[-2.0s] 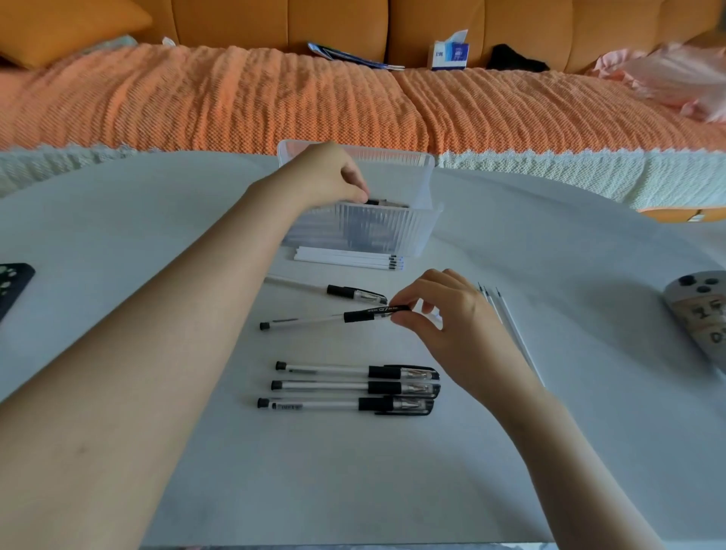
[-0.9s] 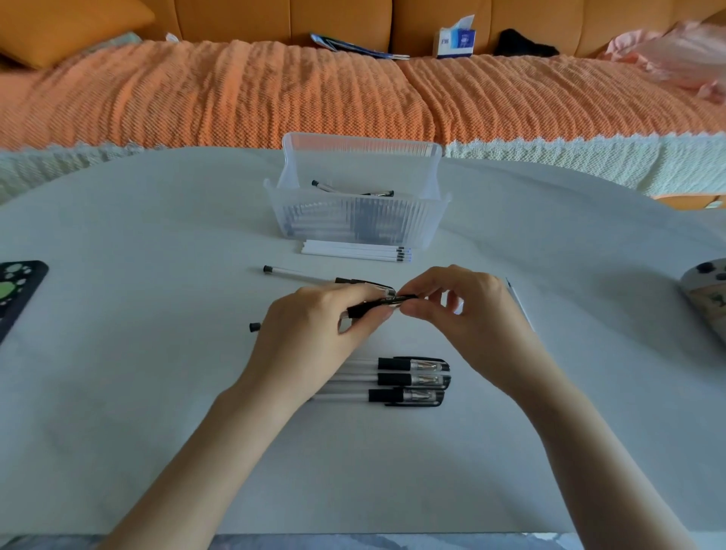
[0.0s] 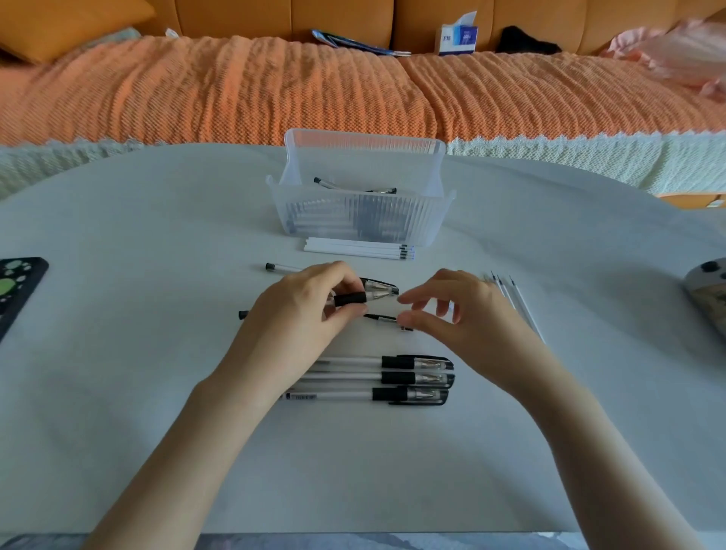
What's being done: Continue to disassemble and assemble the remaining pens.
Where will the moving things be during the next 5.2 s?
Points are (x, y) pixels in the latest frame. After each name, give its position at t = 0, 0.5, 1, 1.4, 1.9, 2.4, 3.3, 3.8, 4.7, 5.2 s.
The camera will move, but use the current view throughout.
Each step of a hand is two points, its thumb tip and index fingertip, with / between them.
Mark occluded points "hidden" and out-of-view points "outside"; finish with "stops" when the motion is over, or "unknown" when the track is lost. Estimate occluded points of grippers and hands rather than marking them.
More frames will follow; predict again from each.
small metal pen tip cone: (379, 295) (393, 301) (398, 297) (399, 296) (401, 294) (403, 294) (394, 306) stops
white pen refill: hidden hidden hidden hidden hidden hidden (386, 275) (396, 275) (496, 323) (480, 361)
left hand: (368, 307)/(358, 297) (388, 308)/(383, 299) (381, 303)/(375, 285) (373, 298)/(366, 291) (379, 300)/(372, 295) (383, 308)/(371, 297) (360, 290)/(355, 291) (374, 292)/(368, 294) (374, 304)/(371, 305) (374, 300)/(368, 301)
right hand: (396, 312)/(393, 301) (394, 303)/(393, 306) (396, 302)/(396, 299) (396, 301)/(398, 299) (401, 301)/(399, 295) (401, 300)/(399, 296) (390, 307)/(392, 310) (404, 275)/(398, 278) (487, 262)/(486, 271) (423, 270)/(410, 250)

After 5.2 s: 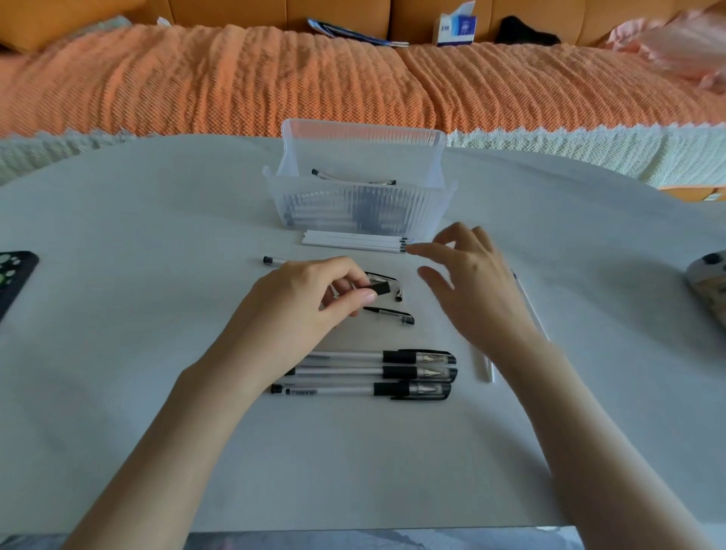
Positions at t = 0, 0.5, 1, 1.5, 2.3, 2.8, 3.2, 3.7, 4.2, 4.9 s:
clear gel pen with black grip: (344, 295) (338, 292) (317, 273) (280, 256) (270, 257) (313, 286) (329, 300) (332, 302) (309, 292) (310, 296)
white pen refill: (355, 247) (355, 249) (383, 229) (391, 243) (390, 257) (383, 285) (380, 295) (379, 294) hidden hidden
left hand: (375, 294)/(369, 295) (370, 290)/(364, 293) (346, 267)/(341, 268) (309, 246)/(309, 246) (306, 258)/(303, 247) (349, 294)/(354, 279) (389, 303)/(384, 288) (390, 299)/(381, 290) (361, 279)/(354, 285) (361, 290)/(356, 288)
right hand: (423, 263)/(410, 243) (416, 259)/(413, 246) (443, 249)/(440, 253) (453, 264)/(453, 268) (451, 275)/(450, 279) (413, 287)/(411, 289) (385, 293)/(389, 290) (391, 286)/(390, 301) (423, 286)/(424, 287) (422, 287)/(405, 276)

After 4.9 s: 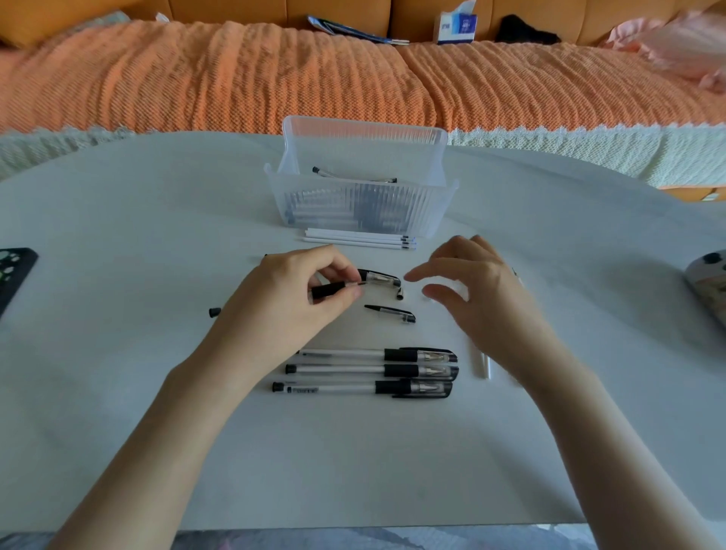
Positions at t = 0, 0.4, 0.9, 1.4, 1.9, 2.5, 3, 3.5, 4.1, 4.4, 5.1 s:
clear gel pen with black grip: (312, 294) (316, 296) (320, 297) (332, 300) (332, 299) (333, 300) (333, 299) (332, 298) (317, 280) (309, 278) (321, 287)
clear pen cap with black clip: (391, 312) (391, 312) (391, 312) (391, 312) (391, 312) (391, 312) (391, 312) (391, 312) (391, 312) (387, 306) (395, 287)
small metal pen tip cone: (399, 295) (400, 294) (395, 284) (385, 295) (387, 293) (386, 294) (387, 293) (387, 292) (384, 276) (378, 272) hidden
left hand: (363, 288)/(358, 286) (360, 294)/(367, 286) (370, 298)/(373, 288) (383, 306)/(372, 282) (384, 305)/(373, 289) (384, 307)/(375, 289) (384, 309)/(375, 289) (384, 307)/(375, 288) (356, 290)/(352, 276) (348, 284)/(343, 270) (365, 298)/(365, 284)
right hand: (423, 285)/(406, 274) (400, 294)/(398, 291) (395, 290)/(391, 282) (383, 279)/(377, 289) (385, 277)/(380, 284) (385, 277)/(385, 306) (390, 269)/(383, 290) (376, 297)/(382, 288) (400, 277)/(405, 286) (387, 309)/(391, 305) (396, 286)/(392, 288)

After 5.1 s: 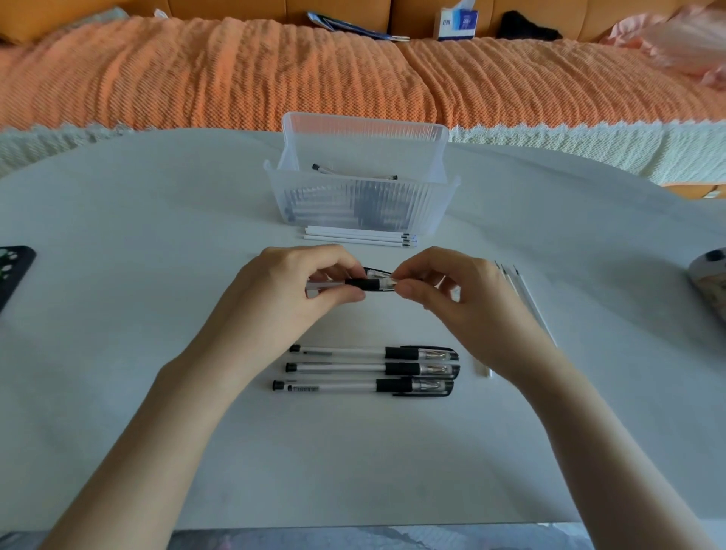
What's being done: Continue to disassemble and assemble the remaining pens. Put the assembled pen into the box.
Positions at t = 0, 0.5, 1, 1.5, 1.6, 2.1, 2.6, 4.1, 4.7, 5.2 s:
clear gel pen with black grip: (321, 285) (323, 279) (310, 255) (337, 186) (347, 159) hidden hidden hidden hidden hidden
clear gel pen with black grip: hidden hidden (335, 280) (351, 293) (351, 294) (349, 287) (348, 281) (339, 295) stops
clear pen cap with black clip: (396, 285) (388, 276) (368, 245) (402, 180) (410, 157) hidden hidden hidden hidden hidden
clear pen cap with black clip: hidden hidden (383, 291) (409, 288) (408, 289) (408, 282) (399, 280) (394, 324) stops
left hand: (365, 295)/(366, 282) (366, 290)/(367, 276) (339, 259)/(334, 247) (365, 192)/(367, 177) (374, 165)/(378, 154) (367, 146)/(376, 153) (390, 285)/(389, 275) (378, 302)/(369, 291) (386, 310)/(374, 274) (378, 307)/(362, 274)
right hand: (397, 283)/(392, 285) (392, 274)/(388, 269) (385, 294)/(386, 283) (413, 283)/(408, 285) (411, 286)/(407, 287) (412, 279)/(406, 279) (404, 273)/(391, 279) (388, 294)/(383, 293) (393, 292)/(392, 290) (395, 291)/(394, 285)

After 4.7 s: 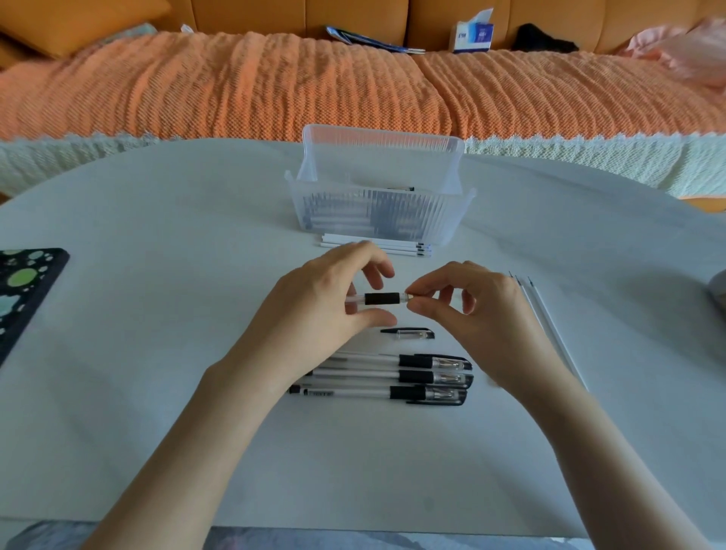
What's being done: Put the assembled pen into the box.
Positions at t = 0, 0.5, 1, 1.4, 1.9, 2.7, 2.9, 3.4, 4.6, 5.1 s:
clear gel pen with black grip: (354, 299) (350, 300) (336, 281) (339, 287) (353, 292) (348, 295) (350, 294) (348, 292) (293, 254) (287, 253)
small metal pen tip cone: (410, 297) (411, 294) (419, 293) (403, 310) stops
white pen refill: hidden hidden (394, 264) (398, 267) (414, 274) (521, 308) (518, 335) (510, 372) stops
white pen refill: hidden hidden hidden hidden hidden (372, 250) (372, 250) (372, 250) (393, 244) (395, 251)
left hand: (401, 318)/(390, 282) (393, 315)/(378, 282) (374, 278)/(361, 275) (379, 281)/(365, 279) (398, 290)/(383, 286) (387, 296)/(372, 294) (387, 295)/(372, 292) (385, 292)/(372, 291) (319, 245)/(319, 250) (317, 244)/(315, 246)
right hand: (408, 300)/(407, 298) (410, 299)/(409, 294) (418, 293)/(418, 293) (403, 309)/(399, 307) (418, 275)/(414, 277) (530, 242)/(520, 246) (517, 267)/(506, 273) (441, 266)/(431, 238) (449, 267)/(451, 272) (450, 277)/(452, 280)

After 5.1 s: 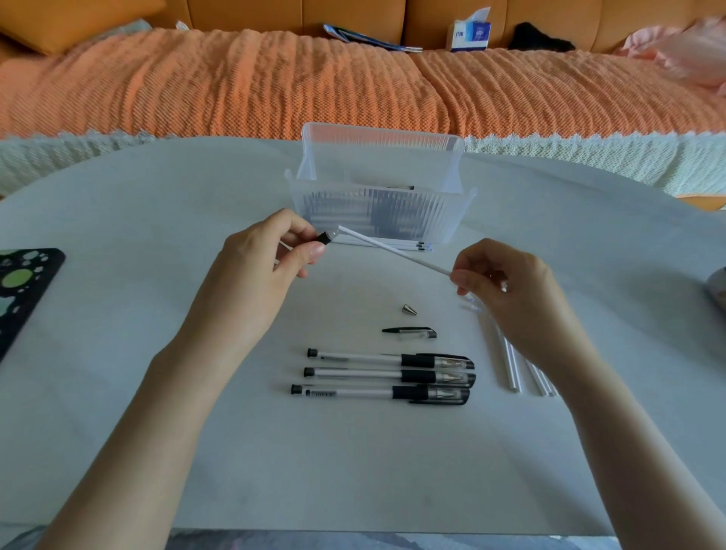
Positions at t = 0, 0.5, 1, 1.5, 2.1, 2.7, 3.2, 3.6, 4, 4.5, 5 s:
clear gel pen with black grip: (288, 253) (287, 257) (348, 297) (350, 296) (341, 292) (329, 285) (335, 286) (337, 286) (342, 290) (349, 297) (351, 299)
small metal pen tip cone: (410, 310) (410, 310) (410, 310) (410, 310) (410, 310) (410, 310) (408, 309) (421, 280) (415, 287) (402, 295) (402, 297)
white pen refill: (397, 251) (395, 271) (400, 295) (400, 289) (396, 285) (381, 277) (388, 274) (392, 280) (400, 286) hidden hidden
left hand: (319, 244)/(316, 245) (324, 269)/(322, 260) (392, 303)/(396, 290) (398, 295)/(404, 292) (390, 283)/(385, 291) (380, 281)/(372, 278) (374, 288)/(379, 278) (380, 293)/(372, 282) (386, 299)/(379, 284) (398, 304)/(390, 289) (401, 309)/(395, 292)
right hand: (452, 276)/(454, 280) (456, 283)/(453, 282) (404, 295)/(407, 295) (416, 277)/(407, 290) (423, 284)/(423, 289) (433, 305)/(434, 303) (405, 309)/(407, 308) (420, 281)/(424, 282) (414, 288)/(417, 290) (403, 294)/(405, 294) (399, 290)/(401, 301)

